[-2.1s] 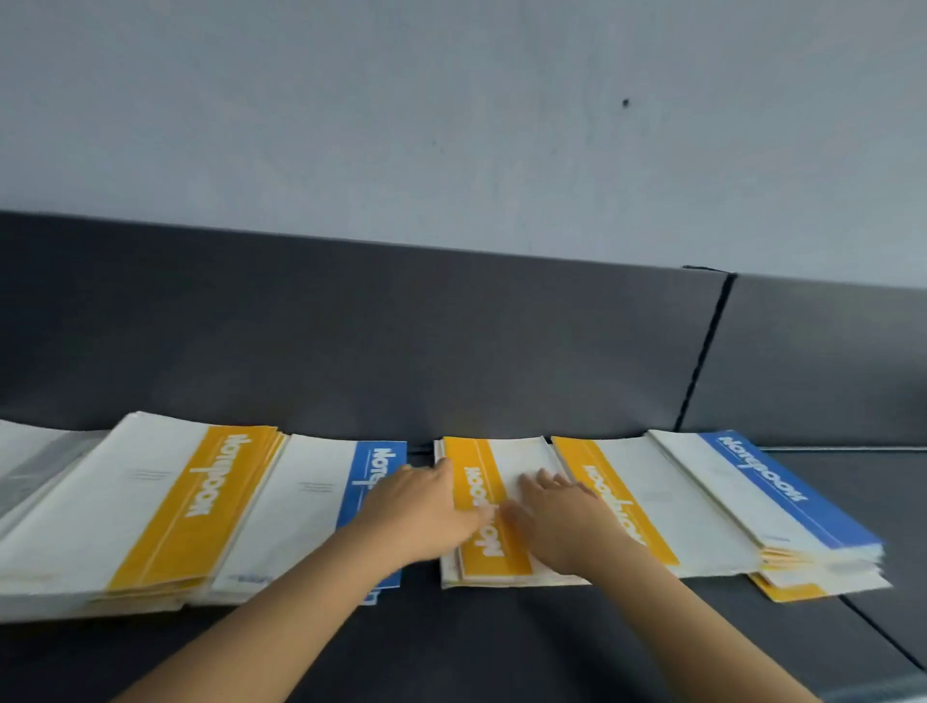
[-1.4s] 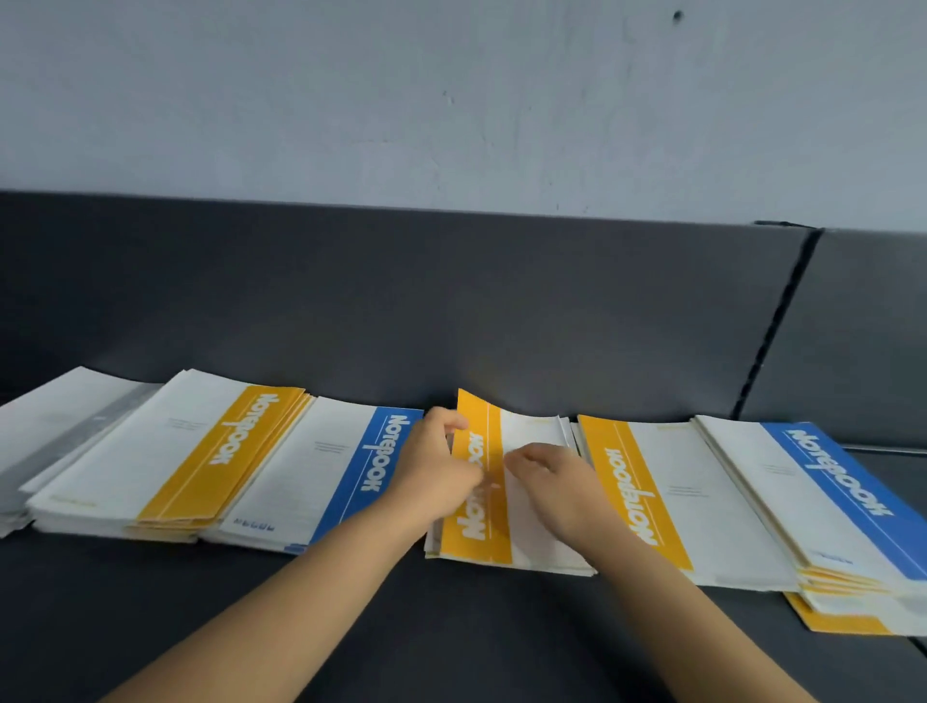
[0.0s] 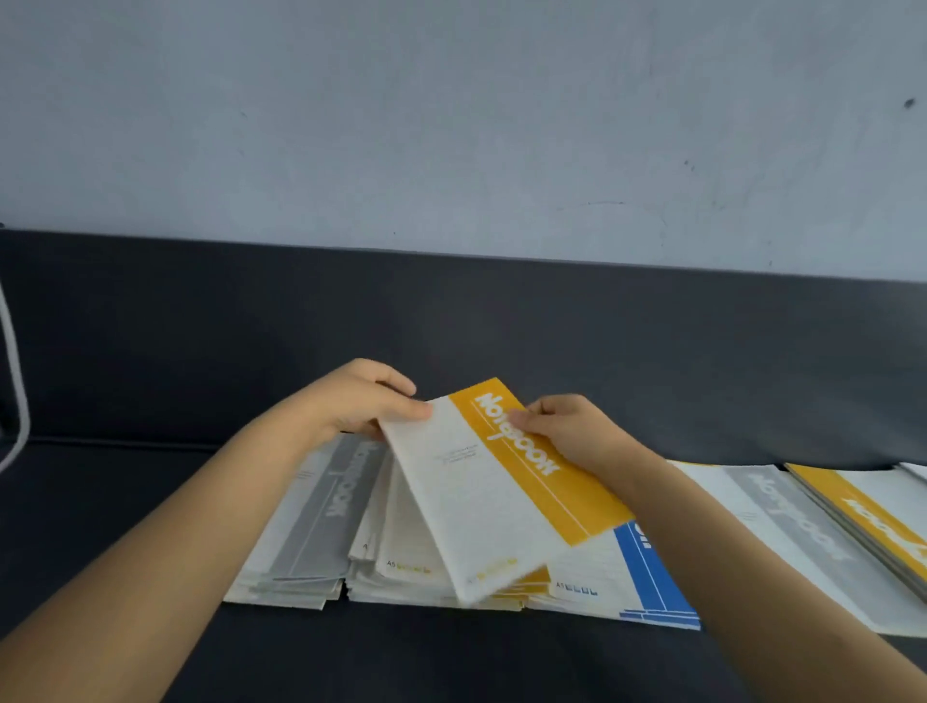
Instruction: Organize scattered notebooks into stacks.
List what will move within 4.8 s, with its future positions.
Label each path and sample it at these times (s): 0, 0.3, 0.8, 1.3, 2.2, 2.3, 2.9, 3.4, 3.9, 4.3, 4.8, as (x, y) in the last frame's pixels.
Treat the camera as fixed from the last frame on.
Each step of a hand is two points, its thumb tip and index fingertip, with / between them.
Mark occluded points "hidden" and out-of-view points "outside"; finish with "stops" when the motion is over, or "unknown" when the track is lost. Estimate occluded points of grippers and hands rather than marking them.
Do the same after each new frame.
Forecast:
yellow-striped notebook: (500, 486) (465, 505) (454, 502) (454, 502) hidden hidden hidden hidden hidden hidden hidden
gray-striped notebook: (789, 539) (789, 539) (789, 539) (803, 520) (464, 502) (473, 502) stops
yellow-striped notebook: hidden hidden hidden (812, 571) (812, 571) (812, 571) (812, 571) (853, 540) outside (826, 496) (569, 484)
left hand: (433, 415)/(422, 396) (498, 493)/(470, 447) (743, 523)/(704, 520) (745, 479)/(732, 461) (476, 484)/(445, 436) (523, 477)/(480, 435) (765, 529)/(729, 526) (786, 538)/(764, 538) (819, 446)/(783, 431) (724, 466)/(705, 444) (537, 458)/(519, 404)
right hand: (507, 412)/(513, 433) (512, 434)/(519, 432) (777, 503)/(765, 510) (780, 493)/(762, 469) (504, 496)/(512, 458) (564, 475)/(569, 439) (796, 529)/(769, 515) (778, 527)/(750, 497) (818, 450)/(849, 458) (781, 450)/(772, 455) (578, 469)/(581, 445)

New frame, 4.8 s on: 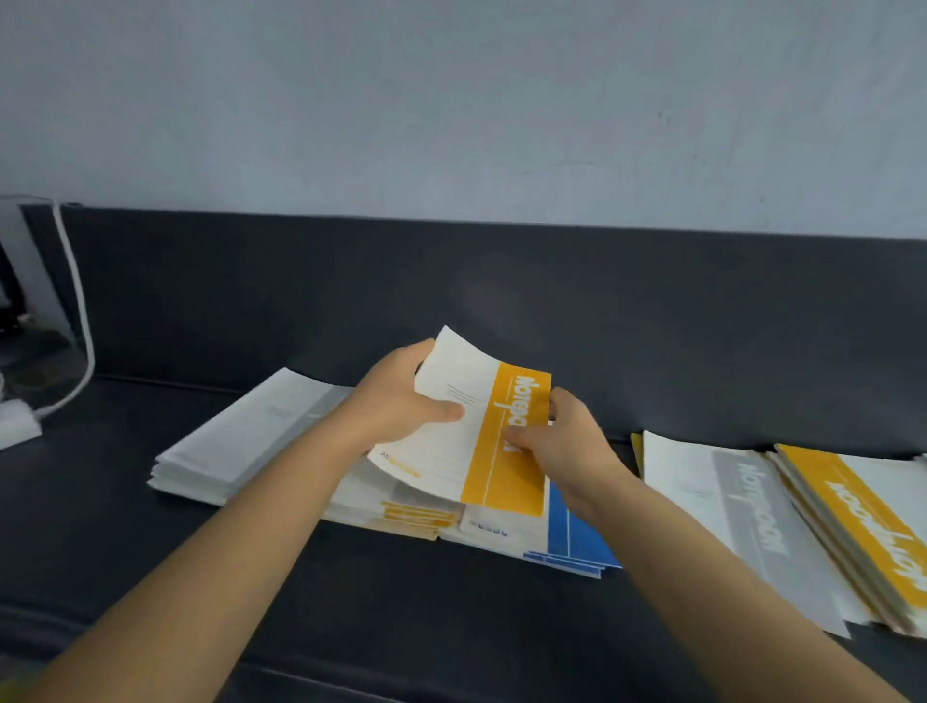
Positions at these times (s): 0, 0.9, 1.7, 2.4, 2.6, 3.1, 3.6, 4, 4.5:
gray-striped notebook: (369, 486) (369, 486) (369, 486) (401, 479) (318, 391) (270, 431) (265, 423) stops
yellow-striped notebook: (471, 428) (406, 443) (504, 444) (464, 433) (452, 418) (417, 450) (395, 444) stops
gray-striped notebook: (731, 515) (731, 515) (731, 515) (731, 515) (731, 515) (731, 515) (731, 515) (724, 522) (693, 473)
left hand: (465, 408)/(461, 360) (407, 423)/(392, 387) (381, 414)/(395, 393) (405, 438)/(382, 436) (311, 354)/(305, 368) (278, 419)/(269, 375) (346, 527)/(401, 425) (694, 525)/(654, 498) (648, 451)/(644, 412)
right hand: (508, 422)/(513, 400) (437, 438)/(455, 410) (537, 435)/(559, 411) (491, 433)/(522, 423) (478, 418)/(504, 407) (422, 445)/(471, 425) (482, 445)/(508, 428) (733, 511)/(744, 503) (698, 450)/(715, 448)

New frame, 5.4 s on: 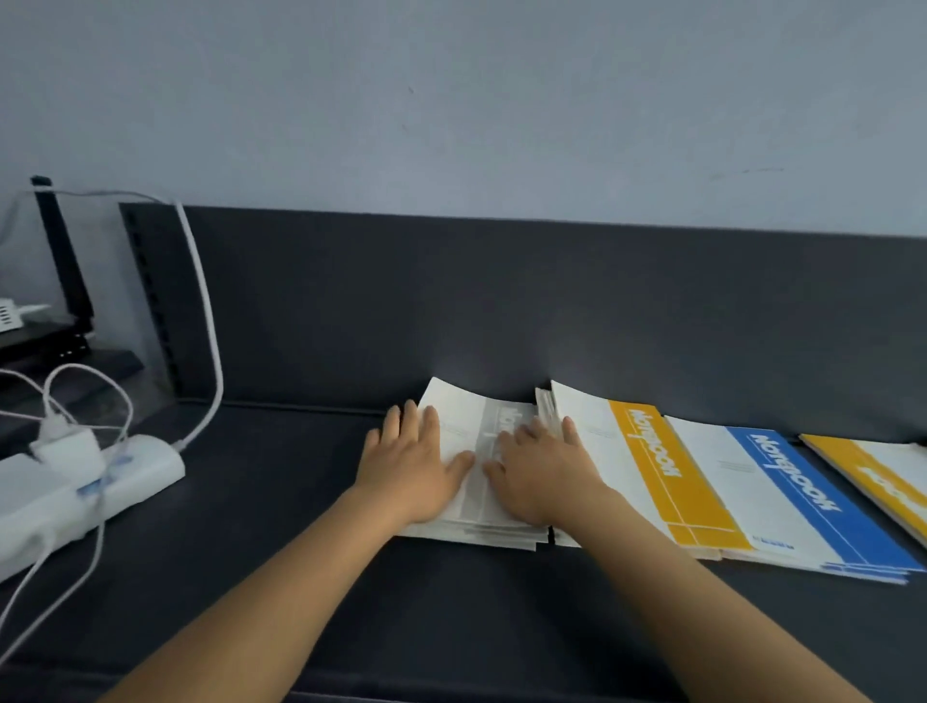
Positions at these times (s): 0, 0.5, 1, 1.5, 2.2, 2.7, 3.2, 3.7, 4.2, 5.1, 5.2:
yellow-striped notebook: (891, 478) (891, 478) (891, 478) outside outside (685, 487) (629, 463) (638, 467) stops
gray-striped notebook: hidden hidden hidden hidden outside outside outside outside outside (713, 410) (600, 396)
left hand: (471, 449)/(425, 401) (530, 400)/(487, 377) outside/(862, 438) (924, 475)/(872, 418) outside/(881, 407) (639, 383)/(622, 379) (679, 453)/(607, 425) (821, 433)/(763, 378) (922, 467)/(867, 445) (687, 403)/(632, 358) (588, 396)/(543, 347)
right hand: (488, 454)/(507, 433) (555, 421)/(553, 406) (900, 465)/(885, 443) (900, 464)/(889, 473) (906, 433)/(904, 387) (685, 423)/(678, 428) (647, 433)/(648, 403) (875, 441)/(860, 423) outside/(926, 474) (702, 390)/(728, 380) (600, 380)/(612, 375)

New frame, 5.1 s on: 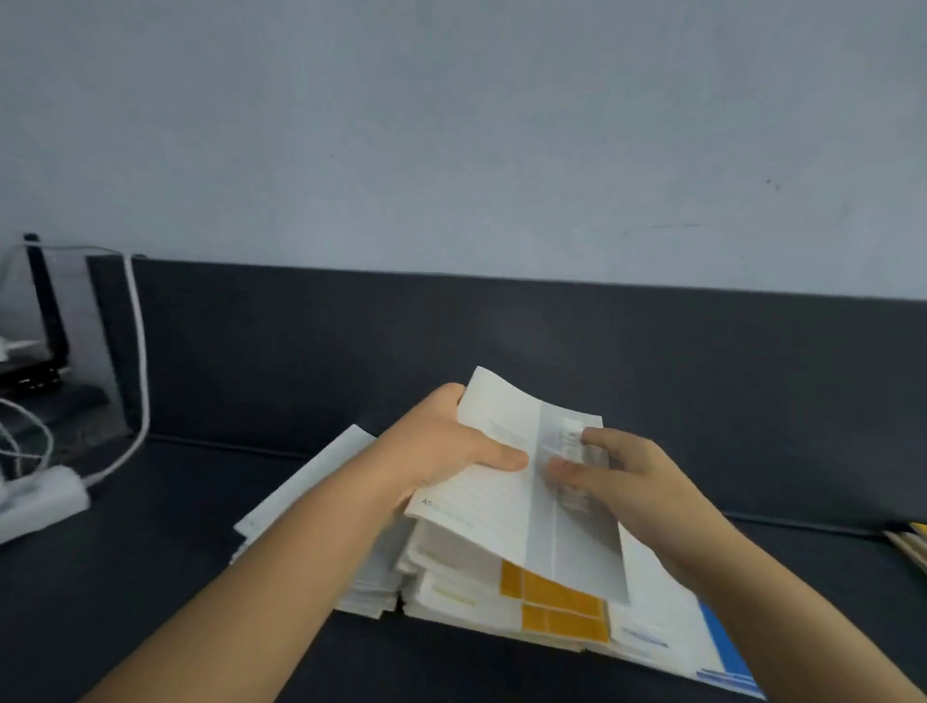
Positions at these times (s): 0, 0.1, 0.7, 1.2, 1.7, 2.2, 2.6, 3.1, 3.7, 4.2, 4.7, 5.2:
gray-striped notebook: (521, 478) (423, 457) (345, 509) (345, 492) stops
yellow-striped notebook: outside outside outside outside outside outside outside outside outside outside (691, 510) (503, 521)
left hand: (532, 467)/(501, 415) (433, 453)/(410, 400) (370, 463)/(355, 412) (690, 502)/(615, 427) outside/(851, 476) outside outside outside outside outside (704, 502)/(681, 461) (505, 519)/(490, 459)
right hand: (544, 454)/(569, 445) (447, 437)/(462, 433) (395, 478)/(416, 449) (708, 537)/(722, 500) outside outside outside outside outside outside (728, 510)/(764, 483) (525, 521)/(542, 478)

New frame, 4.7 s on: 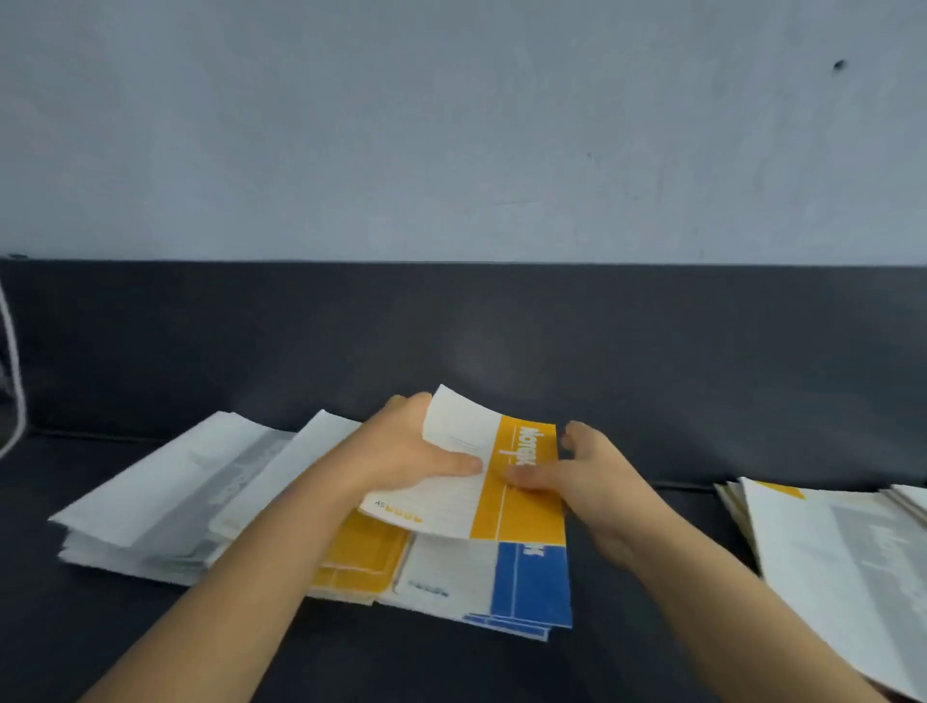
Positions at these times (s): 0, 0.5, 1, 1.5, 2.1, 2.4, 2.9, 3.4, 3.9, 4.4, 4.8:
yellow-striped notebook: (475, 471) (342, 493) (338, 482) stops
gray-striped notebook: (855, 580) (855, 580) (855, 580) (862, 598) (786, 520) (509, 459) (196, 436) (201, 471) stops
yellow-striped notebook: hidden hidden hidden hidden (853, 559) (853, 559) (853, 559) (853, 559) (853, 559) (853, 559) (819, 587)
left hand: (486, 463)/(476, 427) (330, 490)/(338, 436) (543, 484)/(524, 423) (836, 578)/(790, 532) (759, 505)/(730, 438) (480, 433)/(483, 386) (187, 421)/(187, 362) (202, 421)/(222, 380) (542, 458)/(518, 381) (874, 579)/(776, 549) (807, 555)/(803, 547)
right hand: (501, 469)/(534, 442) (353, 491)/(386, 451) (544, 496)/(559, 452) (831, 541)/(844, 508) (779, 507)/(787, 453) (514, 448)/(532, 405) (213, 422)/(238, 413) (226, 437)/(263, 393) (535, 469)/(567, 409) (864, 555)/(841, 543) (838, 555)/(801, 545)

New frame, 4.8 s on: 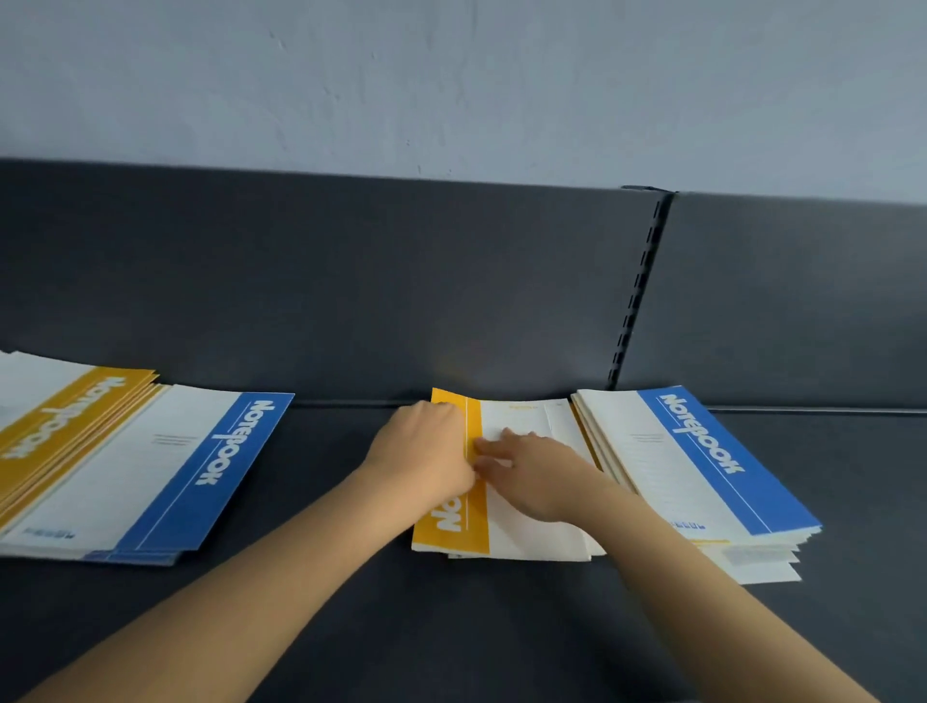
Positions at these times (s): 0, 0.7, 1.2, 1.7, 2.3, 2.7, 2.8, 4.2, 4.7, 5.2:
yellow-striped notebook: (500, 478) (400, 476) (46, 413) (10, 446) outside stops
gray-striped notebook: hidden (511, 459) (511, 459) (511, 459) (511, 459) (511, 459) (500, 476) outside outside outside
left hand: (462, 455)/(444, 450) (350, 406)/(362, 394) outside outside (206, 410)/(231, 364) (480, 464)/(452, 418) (489, 458)/(455, 408) outside outside (74, 382)/(96, 320)
right hand: (478, 452)/(475, 446) (312, 449)/(363, 390) (55, 359)/(70, 385) outside/(84, 381) (306, 404)/(365, 411) (481, 443)/(525, 416) (478, 446)/(522, 410) outside outside (134, 398)/(192, 400)

